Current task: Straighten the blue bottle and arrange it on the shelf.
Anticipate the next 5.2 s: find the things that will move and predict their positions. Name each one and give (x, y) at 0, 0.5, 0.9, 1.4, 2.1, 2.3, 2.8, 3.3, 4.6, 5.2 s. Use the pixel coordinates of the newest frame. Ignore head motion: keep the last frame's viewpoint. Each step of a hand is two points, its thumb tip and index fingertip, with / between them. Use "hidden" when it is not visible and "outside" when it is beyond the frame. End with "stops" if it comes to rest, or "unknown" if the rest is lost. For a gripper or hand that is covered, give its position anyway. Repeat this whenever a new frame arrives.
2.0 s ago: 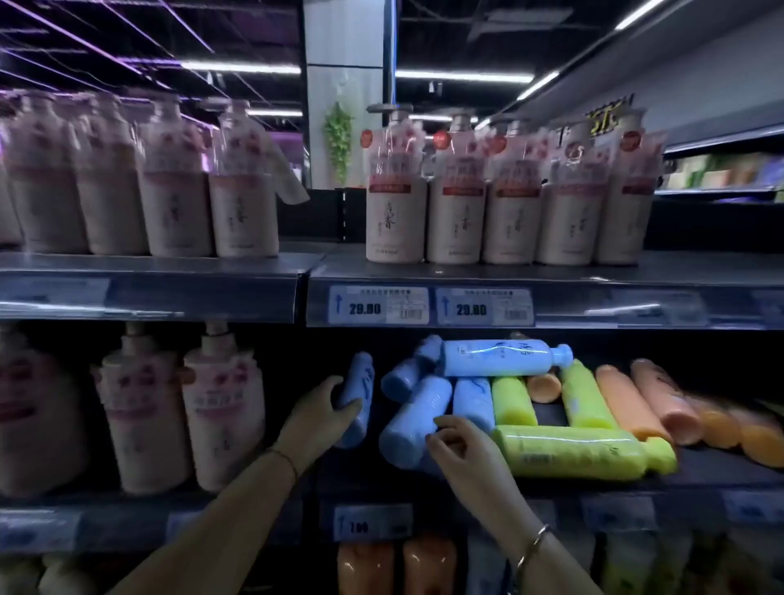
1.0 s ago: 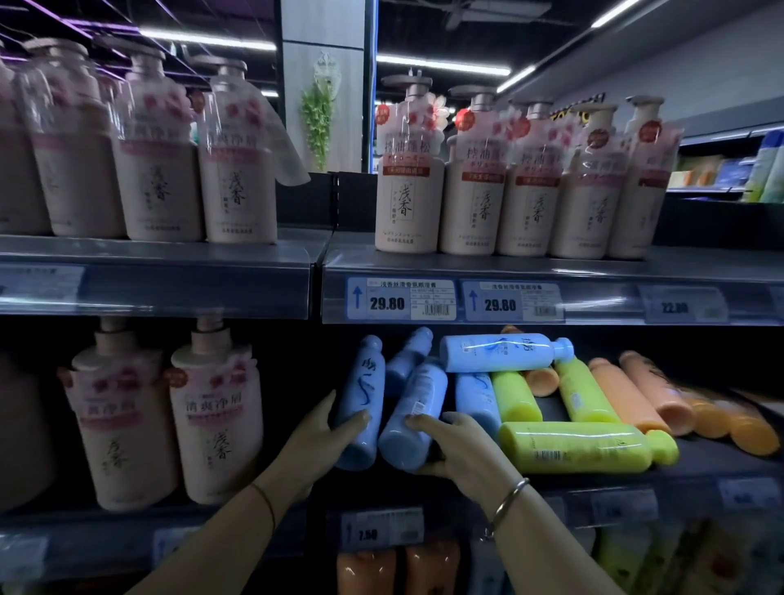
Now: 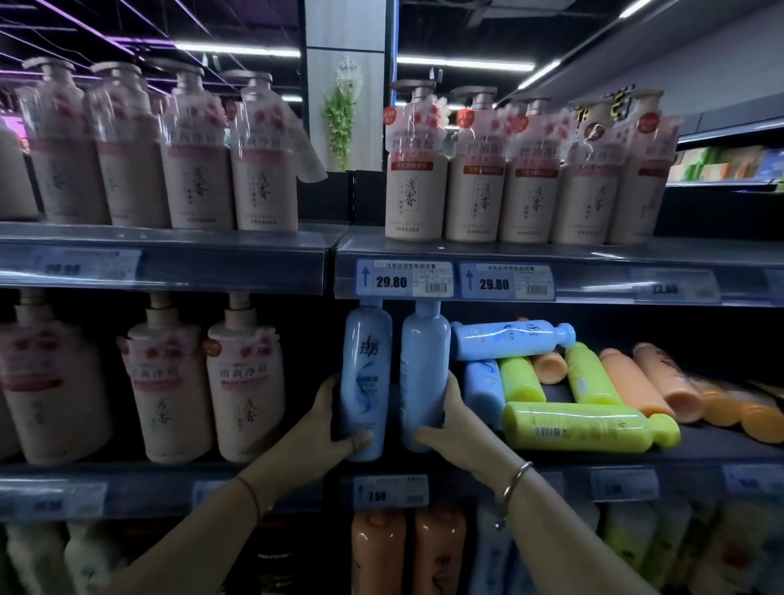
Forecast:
blue shampoo bottle: (366, 379) (361, 375) (360, 375) (348, 377) (357, 378) stops
blue shampoo bottle: (424, 374) (423, 374) (420, 376) (391, 359) (383, 350) stops
blue shampoo bottle: (510, 339) (510, 339) (510, 339) (510, 339) (510, 339) (510, 339) (510, 339) (510, 339) (554, 331) (585, 391)
left hand: (374, 433)/(347, 371) (375, 428)/(341, 362) (371, 432)/(346, 371) (360, 436)/(337, 393) (364, 439)/(345, 408) (365, 437)/(348, 405) (369, 442)/(336, 382) (466, 418)/(460, 403) (545, 362)/(521, 335) (618, 430)/(582, 417)
right hand: (410, 431)/(432, 367) (393, 423)/(431, 386) (413, 433)/(419, 397) (381, 408)/(394, 383) (368, 404)/(376, 380) (367, 403)/(373, 382) (385, 406)/(395, 371) (530, 399)/(529, 389) (619, 392)/(613, 386) (586, 381)/(559, 385)

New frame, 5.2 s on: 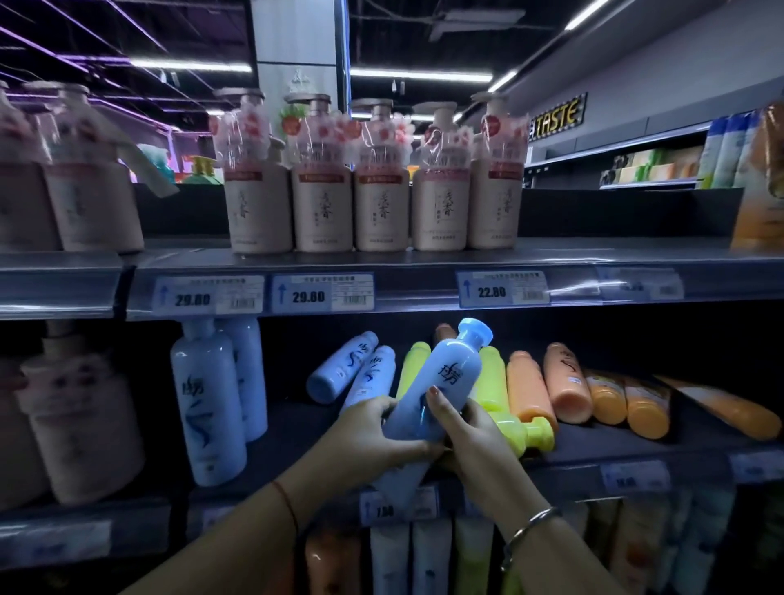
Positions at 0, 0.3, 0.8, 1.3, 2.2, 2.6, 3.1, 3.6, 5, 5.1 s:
blue shampoo bottle: (431, 402) (467, 429) (511, 423) (439, 433) (350, 378) (328, 375) (311, 373) (309, 373) stops
blue shampoo bottle: (342, 367) (348, 357) (343, 366) (331, 385) (290, 398) (285, 399) (281, 398) stops
left hand: (448, 443)/(426, 430) (351, 364)/(345, 372) (361, 371)/(334, 377) (343, 389)/(311, 392) (291, 435)/(270, 390) (286, 436)/(268, 410) (281, 436)/(267, 424) (285, 438)/(269, 423) (328, 449)/(319, 421) (363, 426)/(358, 401)
right hand: (427, 391)/(421, 396) (467, 395)/(459, 412) (512, 395)/(500, 405) (436, 407)/(430, 413) (338, 358)/(356, 355) (313, 365)/(329, 351) (289, 373)/(304, 357) (291, 381)/(301, 356) (389, 394)/(386, 382) (413, 403)/(409, 392)

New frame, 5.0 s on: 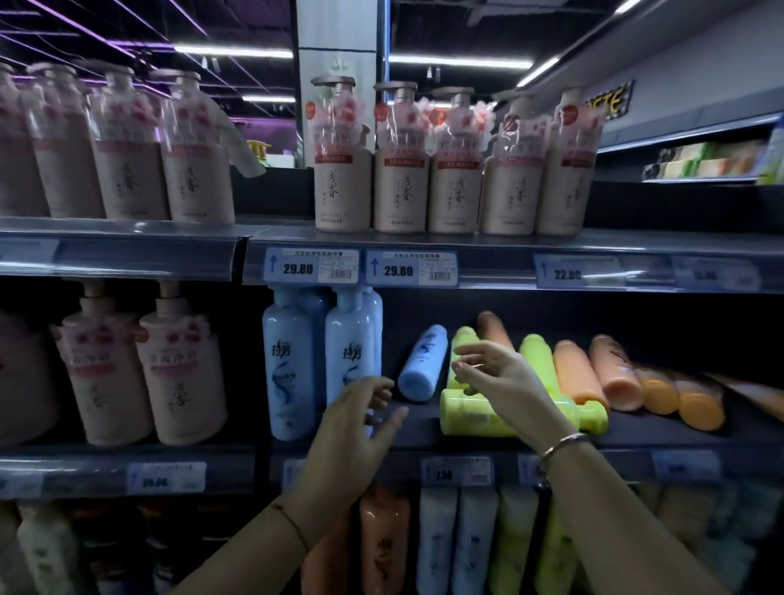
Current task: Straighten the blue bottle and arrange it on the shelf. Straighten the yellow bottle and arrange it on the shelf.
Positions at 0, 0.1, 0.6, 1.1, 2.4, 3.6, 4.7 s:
blue shampoo bottle: (424, 362) (424, 362) (439, 353) (438, 356) (414, 349) (411, 342) (411, 342)
yellow shampoo bottle: (514, 415) (514, 415) (514, 415) (514, 415) (514, 415) (543, 414) (547, 367)
left hand: (404, 411)/(395, 386) (433, 394)/(426, 371) (438, 358)/(422, 360) (438, 366)/(420, 366) (436, 382)/(399, 372) (540, 419)/(513, 374) (565, 386)/(544, 357)
right hand: (454, 367)/(452, 355) (477, 377)/(475, 366) (538, 388)/(533, 377) (531, 380)/(526, 371) (551, 378)/(543, 371) (630, 389)/(620, 380) (595, 404)/(587, 379)

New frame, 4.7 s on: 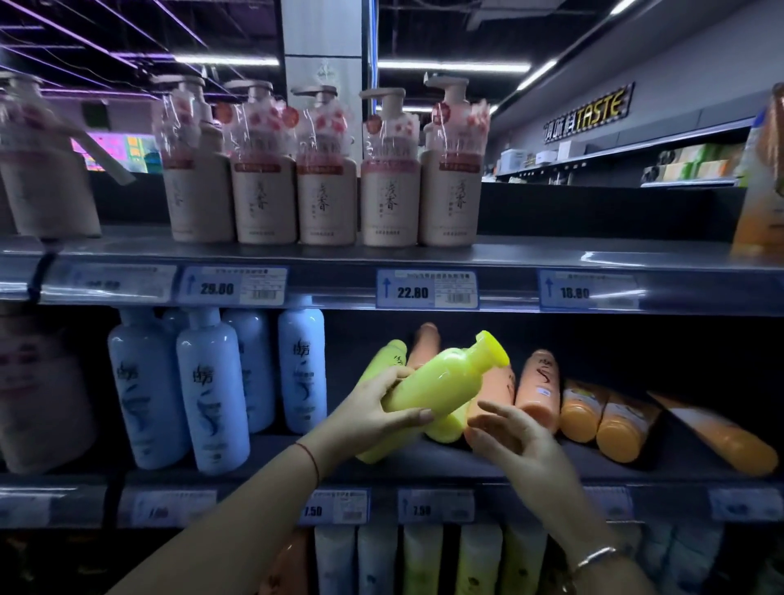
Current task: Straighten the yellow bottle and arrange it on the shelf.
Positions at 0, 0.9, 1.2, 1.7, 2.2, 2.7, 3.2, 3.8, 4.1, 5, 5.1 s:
yellow shampoo bottle: (431, 393) (467, 388) (463, 388) (439, 390) (422, 390) (410, 389) (378, 369) (367, 361) (370, 357) stops
yellow shampoo bottle: (383, 367) (379, 384) (377, 386) (375, 380) (338, 383) (342, 382) (333, 383) (332, 385) (339, 384) (349, 382) (349, 382)
left hand: (435, 416)/(428, 381) (405, 371)/(368, 363) (399, 382)/(370, 373) (386, 387)/(362, 357) (357, 416)/(335, 376) (349, 443)/(334, 394) (340, 443)/(321, 396) (333, 459)/(321, 398) (340, 457)/(329, 399) (355, 453)/(335, 397) (355, 453)/(336, 398)
right hand: (470, 437)/(472, 407) (456, 405)/(474, 370) (451, 403)/(470, 374) (426, 401)/(450, 368) (404, 408)/(439, 365) (404, 443)/(431, 381) (370, 413)/(386, 378) (356, 415)/(373, 367) (352, 408)/(371, 362) (377, 414)/(394, 367) (387, 420)/(399, 374)

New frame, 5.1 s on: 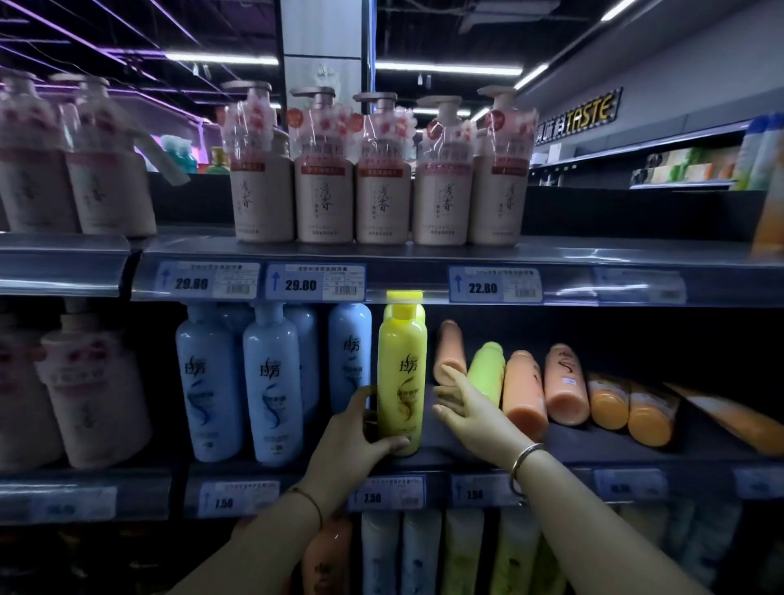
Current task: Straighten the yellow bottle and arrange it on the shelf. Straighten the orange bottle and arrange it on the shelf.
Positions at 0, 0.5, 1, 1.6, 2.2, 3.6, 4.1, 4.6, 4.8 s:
yellow shampoo bottle: (485, 377) (485, 377) (497, 377) (503, 391) (497, 370) (468, 373) (466, 370) (458, 358) (455, 356)
orange shampoo bottle: (523, 394) (523, 394) (523, 394) (523, 394) (523, 394) (537, 376) (522, 370) stops
left hand: (413, 441)/(387, 390) (444, 432)/(441, 414) (512, 390)/(484, 371) (528, 392)/(481, 378) (514, 390)/(497, 391) (486, 409)/(444, 366) (483, 402)/(436, 359) (468, 385)/(428, 362) (467, 382)/(429, 365)
right hand: (435, 411)/(440, 367) (517, 434)/(513, 419) (598, 433)/(592, 427) (617, 430)/(615, 419) (597, 421)/(588, 411) (536, 399)/(529, 402) (522, 422)/(532, 391) (530, 432)/(540, 390) (529, 432)/(541, 390)

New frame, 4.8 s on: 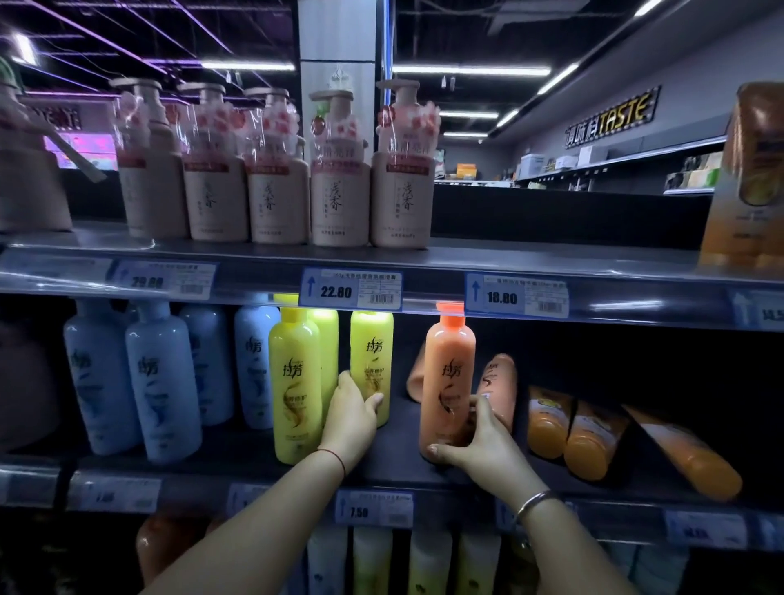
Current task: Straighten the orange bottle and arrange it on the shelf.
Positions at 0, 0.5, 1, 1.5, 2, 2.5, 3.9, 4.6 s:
yellow shampoo bottle: (371, 363) (367, 360) (337, 330) stops
orange shampoo bottle: (447, 384) (446, 382) (423, 378) (384, 388) (375, 392) (377, 395) (376, 390) (394, 388)
orange shampoo bottle: (416, 373) (416, 373) (416, 373) (416, 373) (420, 363) (410, 370) (433, 377) (442, 383)
left hand: (378, 392)/(346, 371) (383, 397)/(341, 374) (437, 437)/(416, 382) (394, 431)/(383, 387) (378, 430)/(367, 387) (378, 434)/(368, 394) (376, 434)/(369, 394) (401, 432)/(387, 385)
right hand: (428, 450)/(452, 405) (424, 448)/(451, 402) (407, 455)/(426, 407) (430, 417)/(420, 393) (433, 358)/(440, 359) (408, 370)/(431, 381) (428, 418)/(437, 393) (421, 440)/(464, 388)

